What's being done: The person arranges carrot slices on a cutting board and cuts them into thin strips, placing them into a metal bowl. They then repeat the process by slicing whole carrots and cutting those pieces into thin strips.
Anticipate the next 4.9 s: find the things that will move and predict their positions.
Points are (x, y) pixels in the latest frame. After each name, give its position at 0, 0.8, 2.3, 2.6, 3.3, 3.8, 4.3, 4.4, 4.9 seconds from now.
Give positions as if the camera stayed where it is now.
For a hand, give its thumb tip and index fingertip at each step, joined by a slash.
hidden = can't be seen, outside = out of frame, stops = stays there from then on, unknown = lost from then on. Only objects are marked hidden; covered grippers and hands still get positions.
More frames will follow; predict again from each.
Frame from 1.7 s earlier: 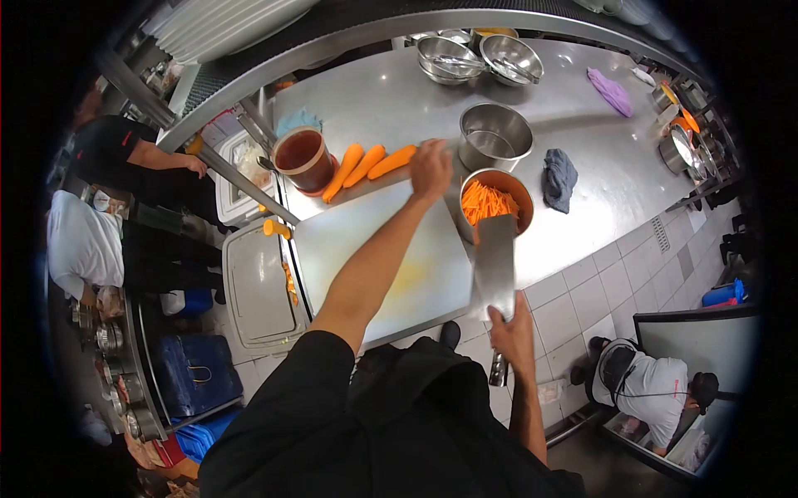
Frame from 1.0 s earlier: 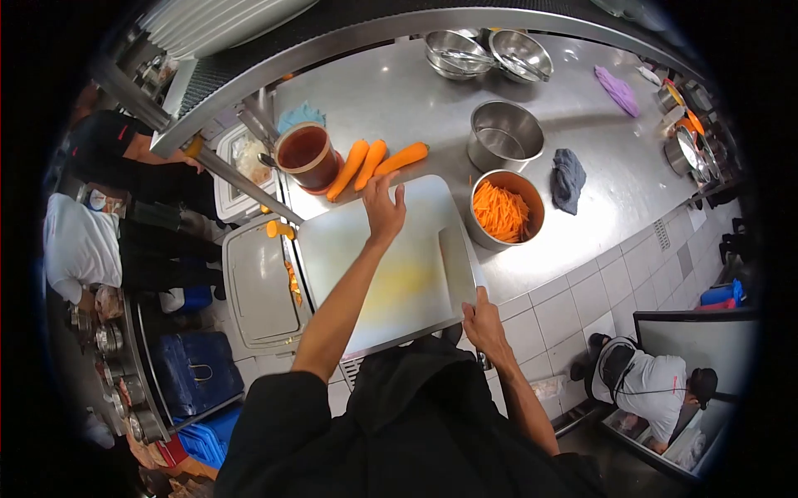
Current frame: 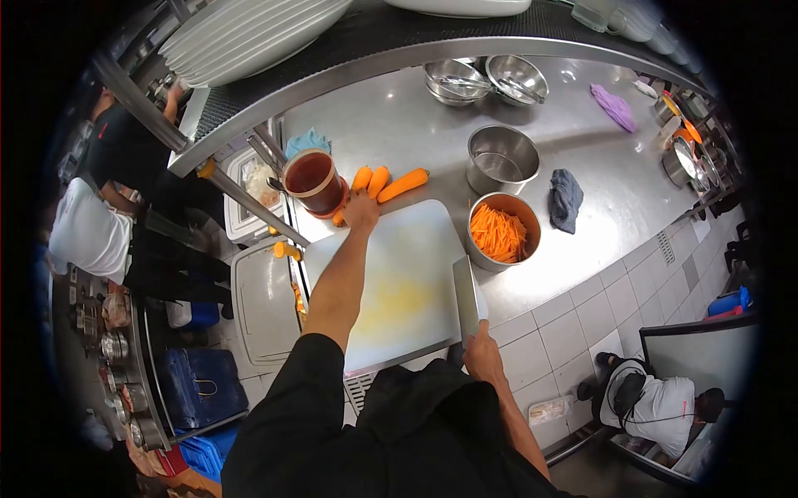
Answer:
steel cleaver: (468, 303) (465, 301) (450, 301) (444, 304) (434, 306) (446, 301) (430, 310) (428, 319) (418, 305)
large peeled carrot: (355, 189) (346, 220) (407, 333) (399, 308) (390, 311) (393, 309) (374, 315) (373, 313) (373, 295)
left hand: (371, 197)/(362, 191) (338, 241)/(336, 244) (417, 339)/(417, 317) (414, 311)/(412, 294) (419, 299)/(420, 292) (419, 305)/(414, 284) (362, 329)/(343, 313) (362, 329)/(342, 313) (370, 310)/(357, 292)
right hand: (468, 339)/(477, 328) (468, 336)/(479, 323) (461, 334)/(467, 321) (461, 350)/(461, 328) (454, 351)/(452, 340) (458, 336)/(465, 323) (448, 349)/(453, 338) (444, 355)/(448, 344) (439, 344)/(436, 321)

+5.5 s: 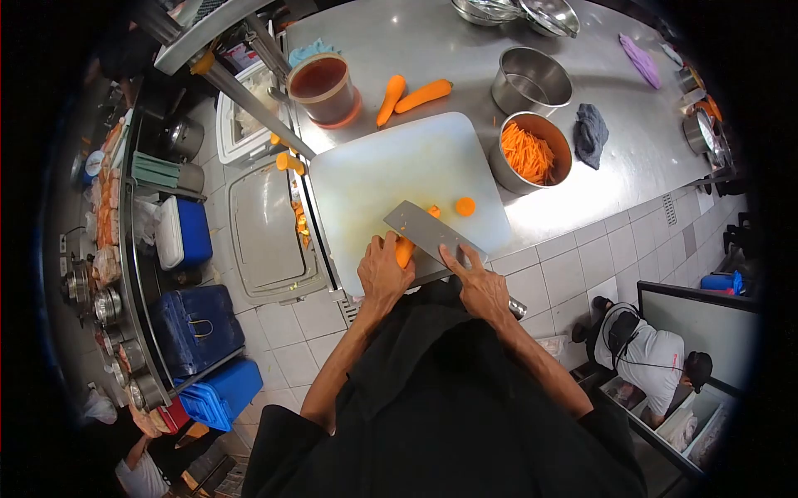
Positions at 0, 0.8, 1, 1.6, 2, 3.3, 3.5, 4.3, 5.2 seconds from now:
steel cleaver: (436, 238) (444, 224) (445, 214) (501, 215) (487, 216) (468, 214) (471, 212) (476, 211) (485, 209)
large peeled carrot: (407, 247) (394, 224) (397, 223) (368, 202) (368, 202) (368, 202) (368, 202) (368, 202) (377, 211)
gray trash bin lid: (269, 230) (269, 230) (269, 230) (269, 230) (269, 230) (263, 230) (259, 229) (202, 245) (208, 245)
left hand: (409, 259)/(396, 240) (386, 238)/(376, 225) (386, 238)/(375, 226) (454, 213)/(450, 197) (427, 244)/(423, 237) (289, 229)/(292, 230) (286, 227)/(290, 229) (206, 261)/(199, 263) (369, 220)/(364, 209)
right hand: (469, 283)/(443, 247) (466, 265)/(464, 243) (467, 262)/(468, 239) (508, 250)/(511, 238) (499, 248)/(503, 239) (478, 251)/(482, 234) (480, 250)/(483, 233) (484, 249)/(487, 232) (491, 247)/(495, 231)

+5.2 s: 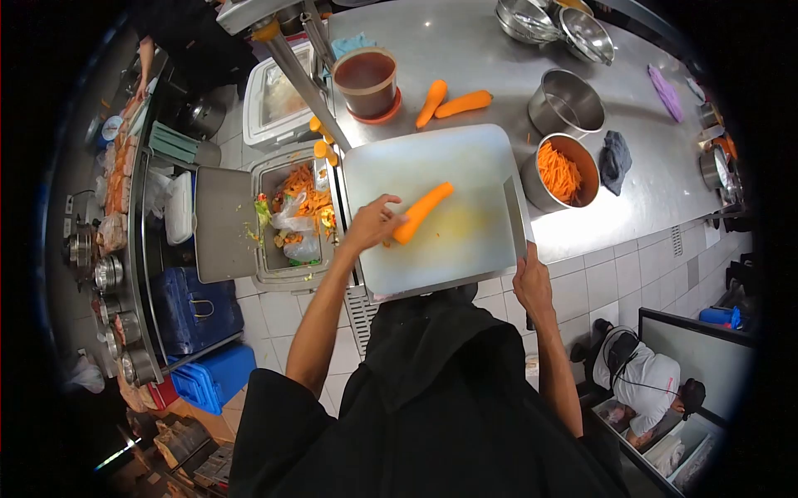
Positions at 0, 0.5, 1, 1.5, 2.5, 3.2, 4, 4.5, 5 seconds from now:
large peeled carrot: (421, 212) (435, 220) (435, 220) (417, 200) (476, 198) (455, 206) (464, 221) (476, 205) (477, 204)
left hand: (404, 219)/(398, 208) (387, 240)/(381, 231) (389, 248)/(386, 240) (411, 228)/(408, 214) (348, 224)/(344, 223) (448, 235)/(459, 220) (469, 253)/(482, 231) (497, 239)/(494, 214) (490, 232)/(490, 220)

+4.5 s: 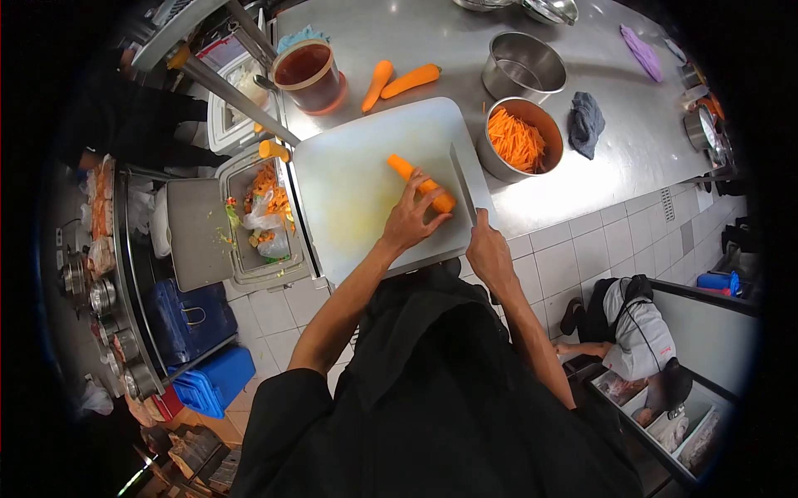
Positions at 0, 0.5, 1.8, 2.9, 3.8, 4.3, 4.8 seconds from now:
steel cleaver: (469, 187) (468, 181) (465, 181) (462, 183) (472, 215) (470, 212) (461, 210)
left hand: (449, 216)/(442, 191) (442, 210)/(440, 197) (442, 208)/(439, 197) (440, 201)/(439, 194) (445, 206)/(447, 195) (442, 201)/(445, 194) (439, 200)/(445, 193)
right hand: (477, 235)/(478, 219) (486, 230)/(489, 206) (482, 224)/(488, 205) (480, 231)/(480, 215) (499, 270)/(498, 249) (494, 264)/(495, 252) (482, 256)/(482, 242)

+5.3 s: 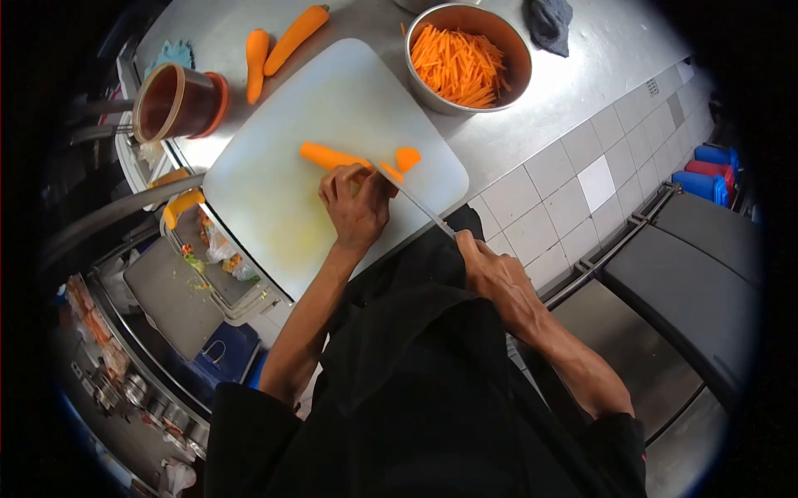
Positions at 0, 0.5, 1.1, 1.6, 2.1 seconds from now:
steel cleaver: (415, 202) (414, 200) (408, 185) (408, 192) (414, 201)
right hand: (468, 263)/(465, 244) (469, 268)/(464, 247) (458, 242)/(452, 219) (455, 247)/(451, 229) (440, 241)/(439, 221)

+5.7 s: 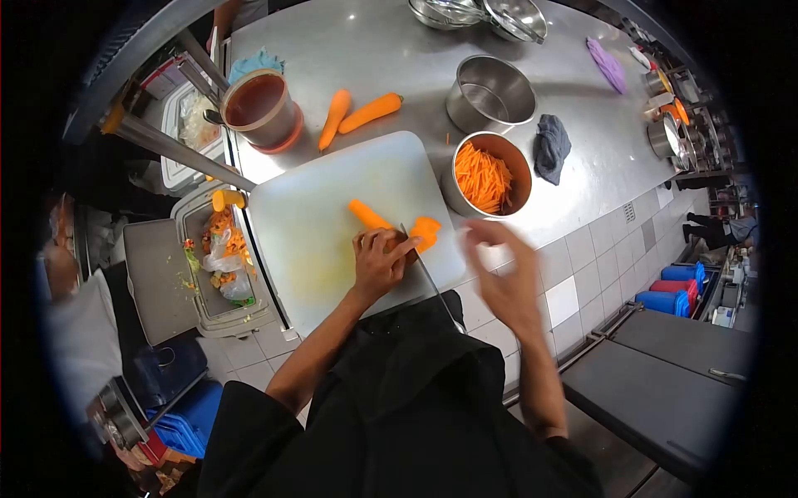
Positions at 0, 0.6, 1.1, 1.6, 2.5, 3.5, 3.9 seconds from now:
right hand: (513, 269)/(520, 250) (423, 243)/(436, 222) (436, 300)/(442, 278) (441, 309)/(448, 284) (436, 286)/(440, 259) (436, 298)/(440, 272) (440, 303)/(444, 282)

